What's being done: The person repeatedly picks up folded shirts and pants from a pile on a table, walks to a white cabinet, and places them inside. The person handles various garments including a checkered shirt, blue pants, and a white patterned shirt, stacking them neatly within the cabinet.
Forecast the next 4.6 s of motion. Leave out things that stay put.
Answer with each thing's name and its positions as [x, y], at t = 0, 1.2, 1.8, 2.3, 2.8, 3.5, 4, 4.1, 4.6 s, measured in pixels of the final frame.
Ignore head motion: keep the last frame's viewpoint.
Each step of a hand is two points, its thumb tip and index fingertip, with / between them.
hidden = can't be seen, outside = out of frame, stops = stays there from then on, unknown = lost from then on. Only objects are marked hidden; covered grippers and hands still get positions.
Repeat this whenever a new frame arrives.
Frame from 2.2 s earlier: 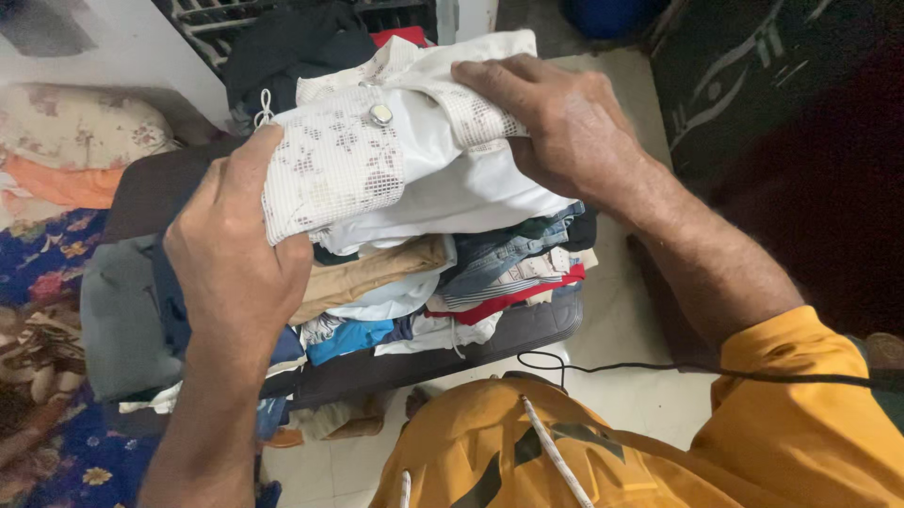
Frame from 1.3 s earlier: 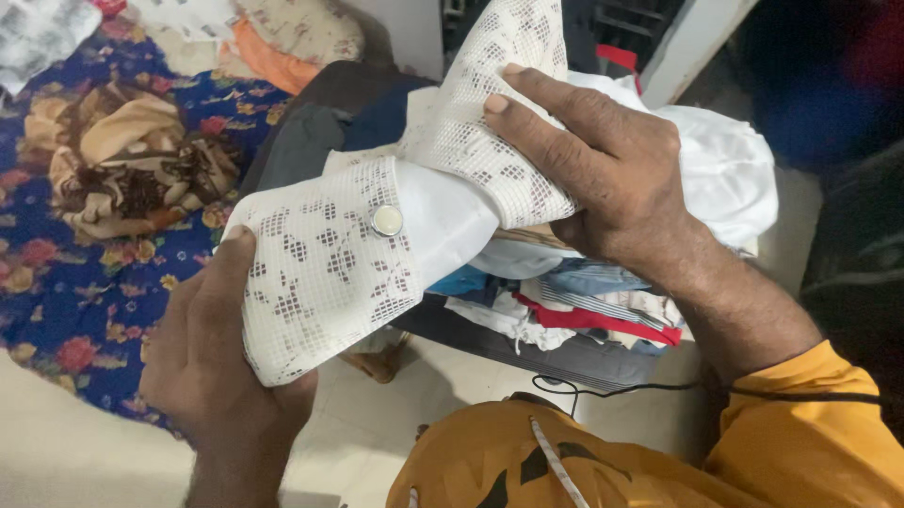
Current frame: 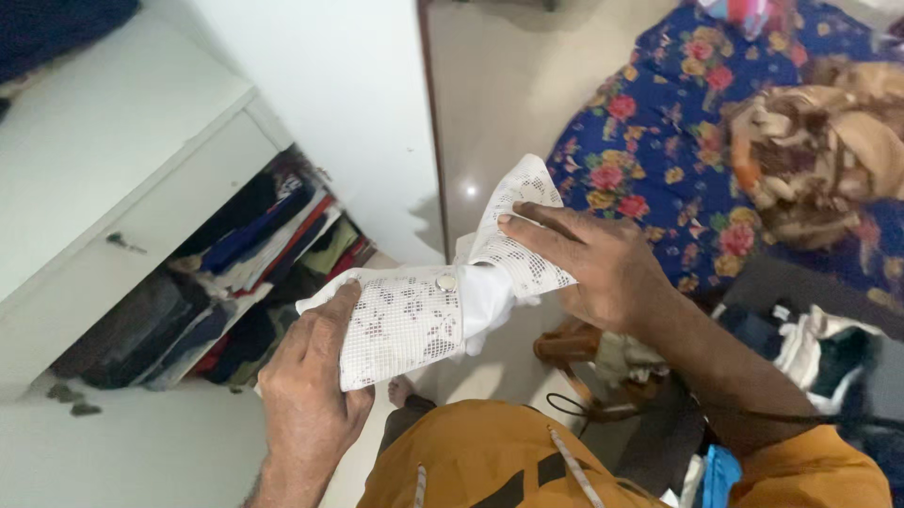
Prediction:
white patterned shirt: [452, 289] outside outside outside outside [13, 10] outside outside outside
left hand: [354, 355]/[348, 285] outside outside outside outside outside outside [11, 43]/outside [87, 130]/[60, 94]
right hand: [553, 270]/[509, 221] outside unknown

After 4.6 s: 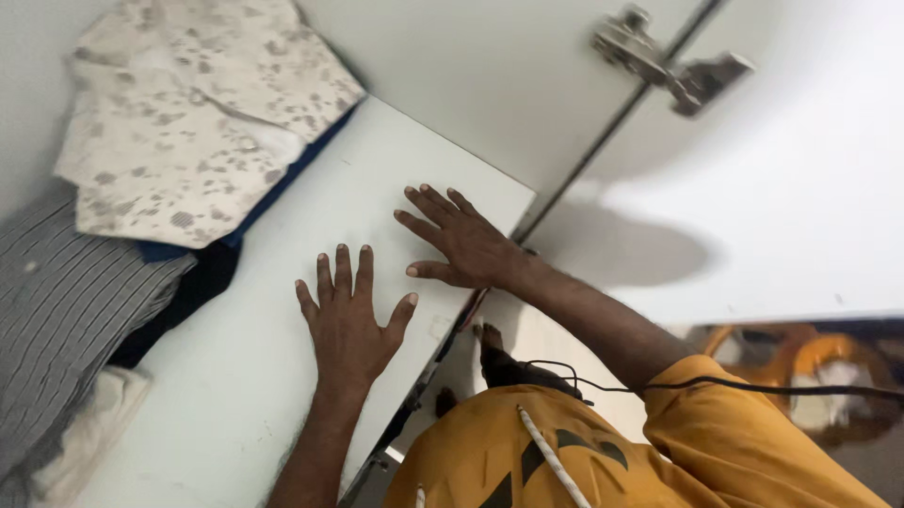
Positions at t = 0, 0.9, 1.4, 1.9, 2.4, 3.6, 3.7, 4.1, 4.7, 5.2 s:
left hand: [413, 299]/[364, 252] [671, 457]/[673, 389] outside/[857, 500] outside outside outside outside outside outside outside
right hand: [409, 275]/[400, 212] [716, 453]/[740, 394] outside outside outside outside outside outside outside outside

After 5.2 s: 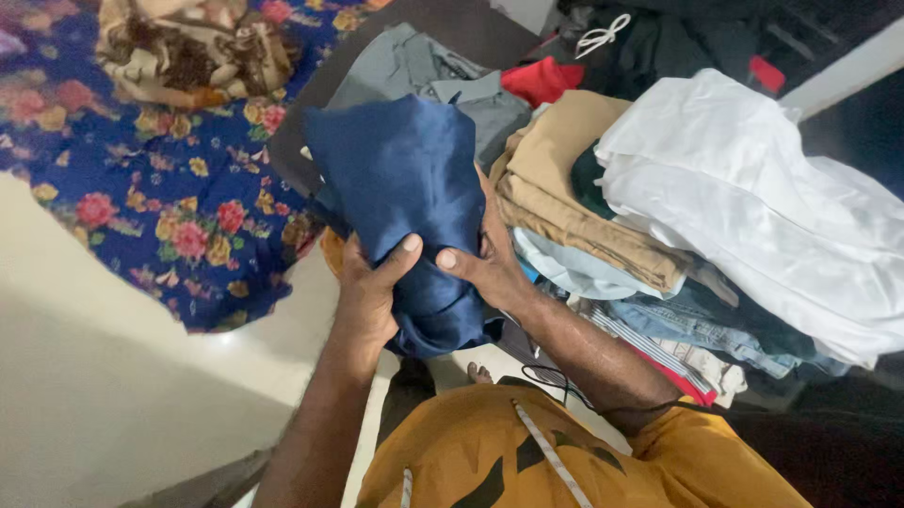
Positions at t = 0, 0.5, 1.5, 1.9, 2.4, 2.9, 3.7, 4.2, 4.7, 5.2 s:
navy blue satin garment: [410, 212] [304, 338] outside outside outside outside outside outside outside outside
left hand: [416, 240]/[402, 205] [272, 418]/[251, 369] outside outside outside outside outside unknown
right hand: [437, 256]/[466, 159] [307, 404]/[291, 319] outside outside outside outside unknown

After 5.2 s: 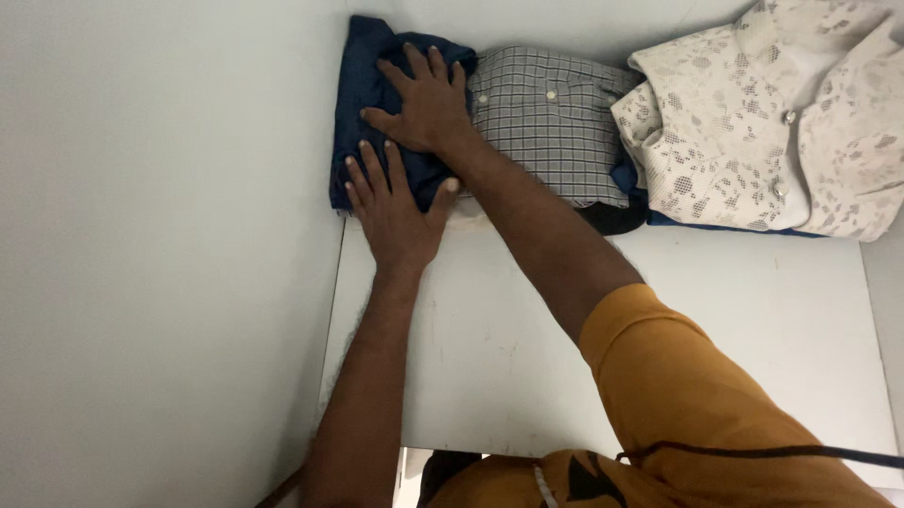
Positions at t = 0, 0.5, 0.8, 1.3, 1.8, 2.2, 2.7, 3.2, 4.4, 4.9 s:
navy blue satin garment: [393, 120] [390, 110] [401, 138] [401, 138] [401, 138] [401, 138] hidden hidden hidden hidden
left hand: [458, 185]/[387, 145] [456, 210]/[389, 149] [499, 294]/[431, 223] outside/[437, 428] outside outside outside outside outside unknown
right hand: [368, 119]/[385, 62] [386, 148]/[401, 83] [447, 254]/[460, 181] [467, 473]/[450, 375] outside outside outside outside outside unknown

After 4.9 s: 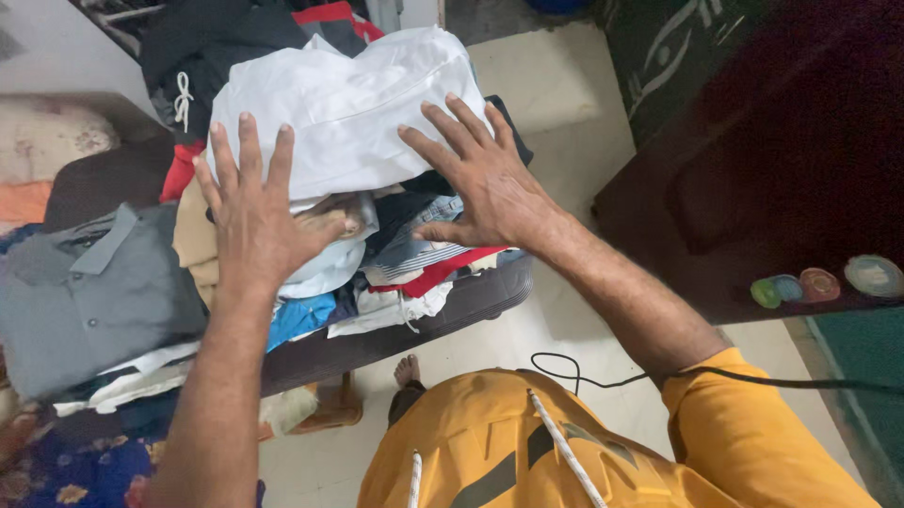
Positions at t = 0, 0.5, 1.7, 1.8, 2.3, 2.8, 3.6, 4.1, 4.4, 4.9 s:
plain white folded garment: [346, 116] [336, 95] [316, 92] [317, 94] [315, 101] [375, 151] [650, 453] outside outside outside
left hand: [346, 230]/[285, 129] [285, 152]/[289, 123] [236, 131]/[248, 87] [243, 135]/[256, 93] [249, 145]/[244, 97] [293, 190]/[314, 170] [566, 430]/[616, 436] outside outside outside
right hand: [418, 243]/[403, 130] [376, 162]/[353, 63] [385, 113]/[363, 70] [377, 157]/[369, 83] [380, 106]/[361, 76] [447, 175]/[435, 148] outside outside outside outside

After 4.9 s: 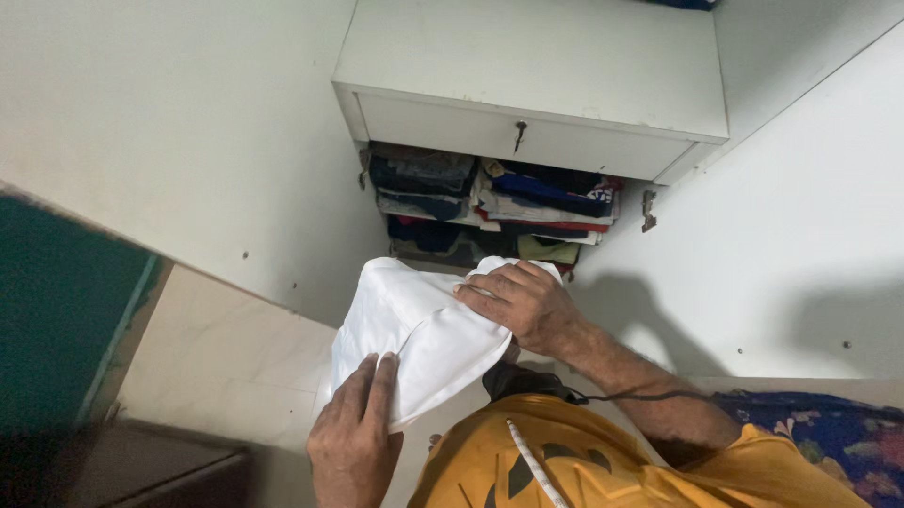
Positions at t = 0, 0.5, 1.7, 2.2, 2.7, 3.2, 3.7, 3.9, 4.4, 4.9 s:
plain white folded garment: [420, 332] [502, 146] outside outside outside outside outside outside outside hidden
left hand: [381, 406]/[385, 355] [455, 190]/[469, 146] outside outside outside outside [459, 52]/[426, 12] [453, 91]/[412, 56] [446, 195]/[390, 181] [416, 356]/[350, 367]
right hand: [477, 310]/[459, 293] [553, 133]/[547, 116] outside outside outside outside [473, 41]/outside [471, 73]/[450, 39] [460, 172]/[410, 138] [427, 340]/[358, 322]

